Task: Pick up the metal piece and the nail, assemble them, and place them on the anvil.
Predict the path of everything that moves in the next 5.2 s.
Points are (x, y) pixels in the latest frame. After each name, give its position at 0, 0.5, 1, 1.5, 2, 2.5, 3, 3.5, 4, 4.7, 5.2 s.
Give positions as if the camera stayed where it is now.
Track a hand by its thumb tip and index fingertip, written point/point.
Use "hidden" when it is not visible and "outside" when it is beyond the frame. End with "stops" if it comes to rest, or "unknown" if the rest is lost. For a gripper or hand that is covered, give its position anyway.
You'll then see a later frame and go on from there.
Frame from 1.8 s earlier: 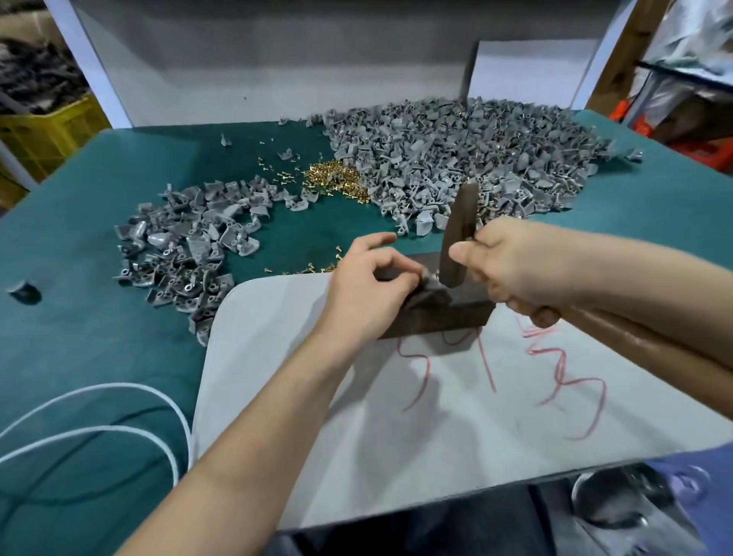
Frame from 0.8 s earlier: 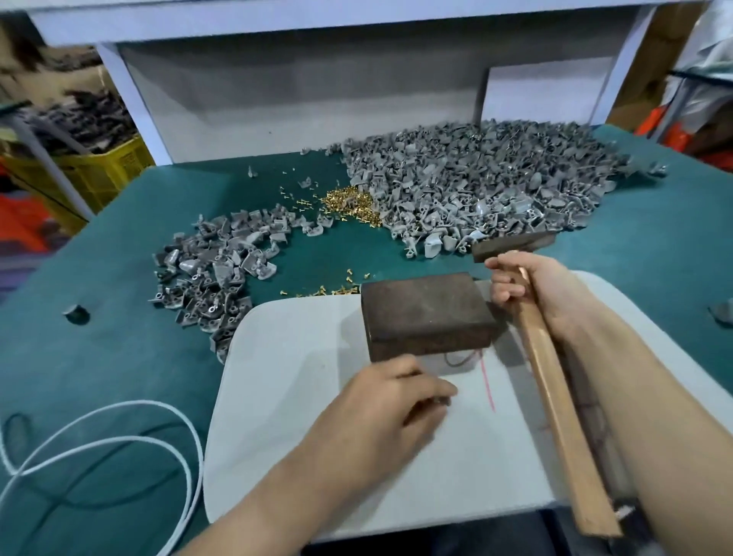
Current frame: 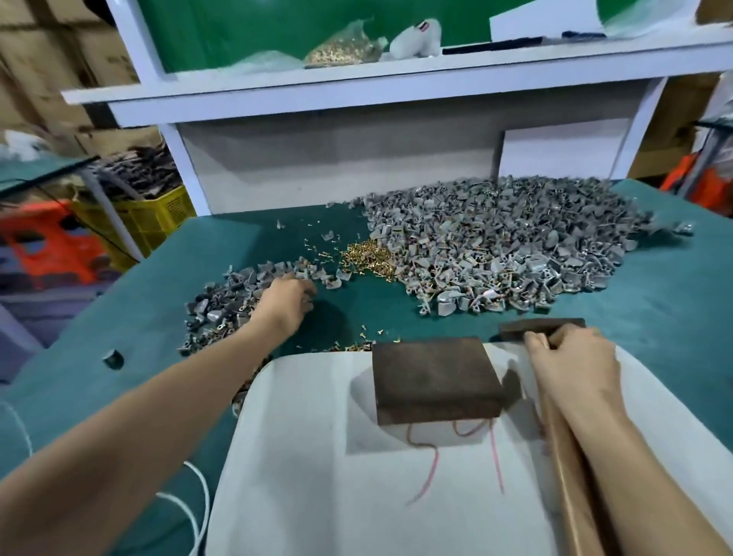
wooden-handled hammer: (560, 441) (538, 441) (512, 487) stops
small gray metal piece: hidden hidden hidden (410, 343) (409, 348) (410, 343) (411, 339) (408, 329) (413, 321) stops
left hand: (305, 304)/(312, 291) (362, 325)/(373, 323) (404, 326)/(396, 298) (412, 329)/(398, 303) (416, 338)/(408, 332) (405, 329)/(412, 312) (405, 336)/(424, 309) (402, 324)/(417, 319) (412, 336)/(422, 307) (415, 338)/(418, 312) (417, 340)/(420, 317)
right hand: (535, 331)/(548, 349) (533, 326)/(545, 329) (426, 322)/(414, 307) (418, 333)/(413, 319) (423, 334)/(416, 319) (412, 333)/(408, 331) (417, 333)/(414, 328) (419, 326)/(420, 321) (420, 326)/(421, 321) (420, 326)/(421, 324) (422, 329)/(420, 331)

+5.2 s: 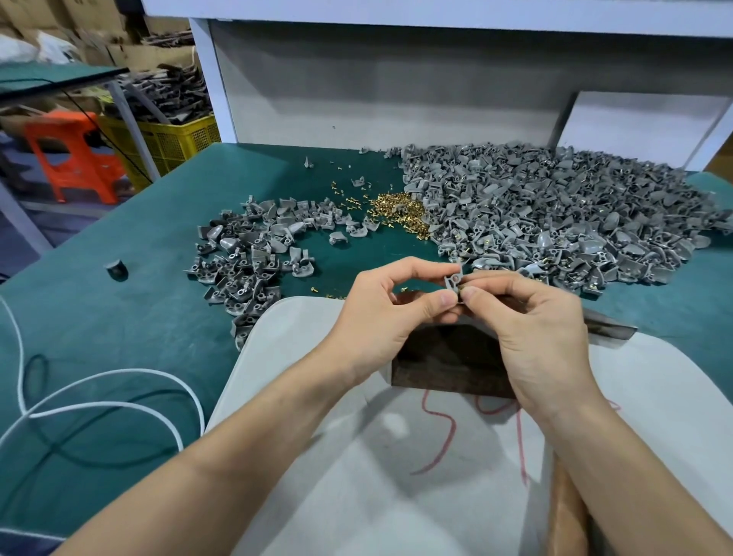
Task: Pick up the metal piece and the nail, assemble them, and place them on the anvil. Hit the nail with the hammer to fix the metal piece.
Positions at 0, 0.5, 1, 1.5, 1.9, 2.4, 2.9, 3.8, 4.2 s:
wooden-handled hammer: (567, 487) (567, 487) (567, 487) (567, 487) (567, 487) (567, 487) (567, 487) (709, 414) (638, 446)
small gray metal piece: (454, 283) (453, 284) (451, 279) (452, 277) (454, 282) (454, 286) (455, 286) (455, 324) (457, 326)
small brass nail: hidden hidden (461, 285) (462, 283) hidden hidden hidden (454, 318) (455, 320)
left hand: (453, 299)/(463, 273) (452, 298)/(462, 268) (450, 295)/(459, 265) (452, 294)/(461, 265) (454, 297)/(461, 269) (454, 303)/(463, 275) (453, 301)/(465, 275) (446, 322)/(446, 318) (445, 323)/(445, 318)
right hand: (459, 289)/(460, 288) (459, 289)/(457, 284) (467, 282)/(460, 284) (465, 282)/(456, 280) (461, 285)/(455, 282) (460, 288)/(463, 292) (459, 289)/(463, 293) (583, 324)/(598, 330) (478, 276)/(484, 314)

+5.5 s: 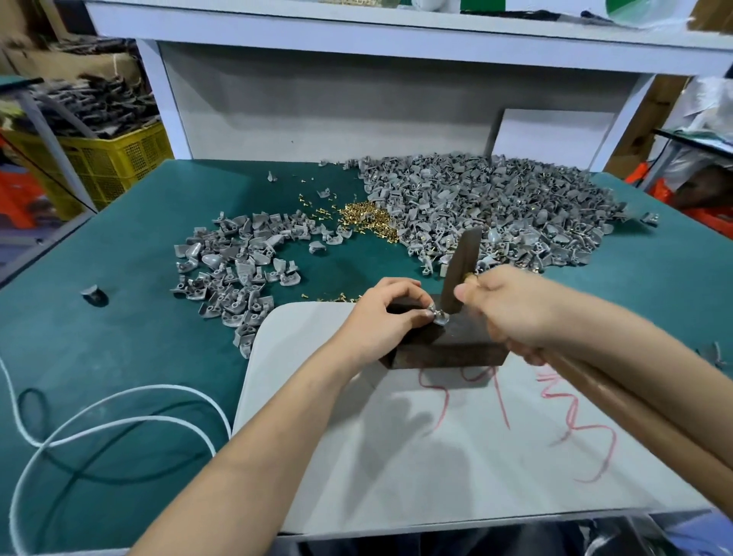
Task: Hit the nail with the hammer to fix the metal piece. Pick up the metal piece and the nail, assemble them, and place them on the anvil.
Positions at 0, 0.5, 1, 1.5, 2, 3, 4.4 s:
wooden-handled hammer: (582, 376) (582, 375) (587, 369) (591, 364) (584, 375) (585, 358) (575, 386)
right hand: (458, 278)/(481, 307) (458, 273)/(478, 303) (453, 272)/(477, 306) (476, 257)/(493, 290) (470, 274)/(481, 305) (458, 260)/(481, 288) (522, 286)/(520, 302)

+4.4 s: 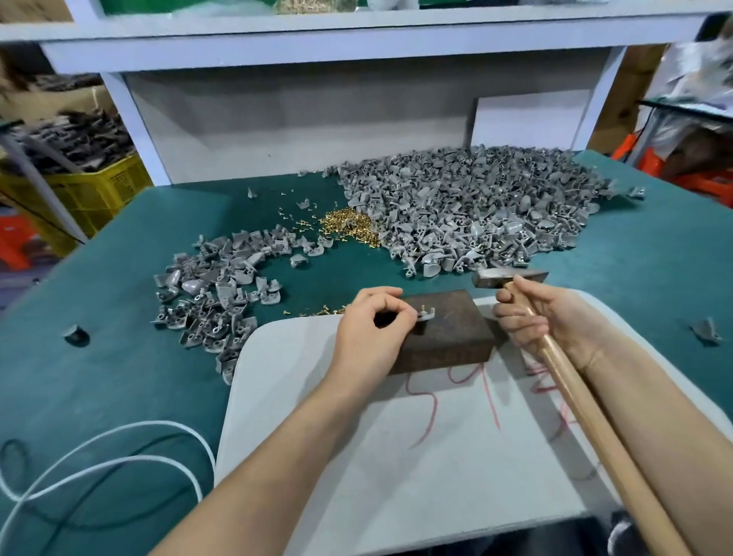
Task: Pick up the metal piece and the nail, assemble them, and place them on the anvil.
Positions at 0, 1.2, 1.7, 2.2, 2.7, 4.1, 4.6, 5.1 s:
wooden-handled hammer: (567, 378) (539, 372) (543, 377) (545, 421) stops
small gray metal piece: hidden hidden hidden hidden (418, 290) (420, 276) stops
left hand: (412, 311)/(415, 321) (305, 271)/(306, 269) (364, 290)/(364, 291) (410, 287)/(418, 283) (414, 283)/(421, 282) (412, 284)/(423, 262) (414, 285)/(418, 261) (417, 289)/(419, 259)
right hand: (505, 279)/(504, 296) (493, 283)/(479, 297) (522, 281)/(522, 297) (418, 279)/(416, 280) (421, 286)/(415, 280) (422, 284)/(424, 286) (427, 278)/(428, 286) (429, 284)/(426, 285)

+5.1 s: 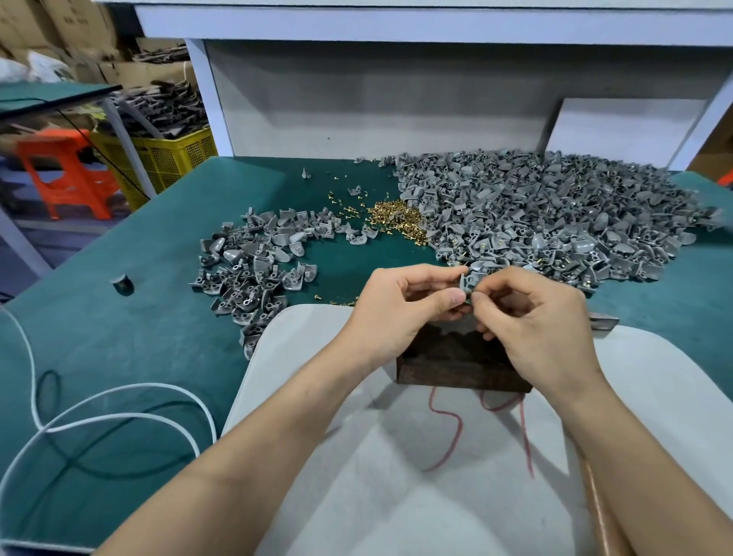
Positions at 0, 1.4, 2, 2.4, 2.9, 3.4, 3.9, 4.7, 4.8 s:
left hand: (459, 297)/(466, 264) (455, 285)/(462, 265) (460, 293)/(465, 275) (460, 296)/(466, 279) stops
right hand: (473, 294)/(469, 294) (471, 282)/(473, 277) (473, 283)/(473, 287) (474, 287)/(475, 289) (472, 287)/(476, 292) (472, 288)/(479, 297) (473, 291)/(479, 301) (475, 291)/(482, 299) (480, 287)/(477, 295)

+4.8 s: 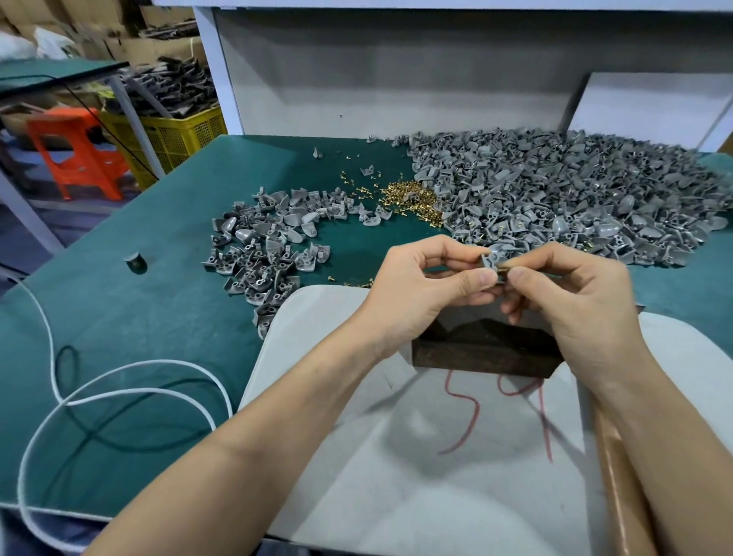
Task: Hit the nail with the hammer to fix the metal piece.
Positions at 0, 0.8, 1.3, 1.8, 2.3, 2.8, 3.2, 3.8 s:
wooden-handled hammer: (610, 447) outside (670, 418) (648, 421) (670, 387) (670, 390) (680, 371) (654, 439)
small gray metal piece: (494, 263) (474, 306) (474, 304) (474, 305) (476, 307) (476, 306) (476, 300) (480, 291)
small brass nail: (503, 271) (475, 301) (474, 299) (475, 300) (476, 302) (475, 301) (477, 299) (479, 295)
left hand: (485, 281)/(487, 263) (469, 305)/(465, 302) (462, 304)/(462, 302) (463, 302)/(460, 301) (464, 308)/(462, 305) (462, 308)/(462, 304) (466, 295)/(474, 302) (468, 292)/(480, 285)
right hand: (502, 269)/(500, 277) (605, 293)/(613, 299) (513, 272)/(540, 305) (488, 263)/(527, 299) (512, 230)/(544, 275) (505, 241)/(543, 280) (548, 229)/(578, 271) (573, 308)/(593, 318)

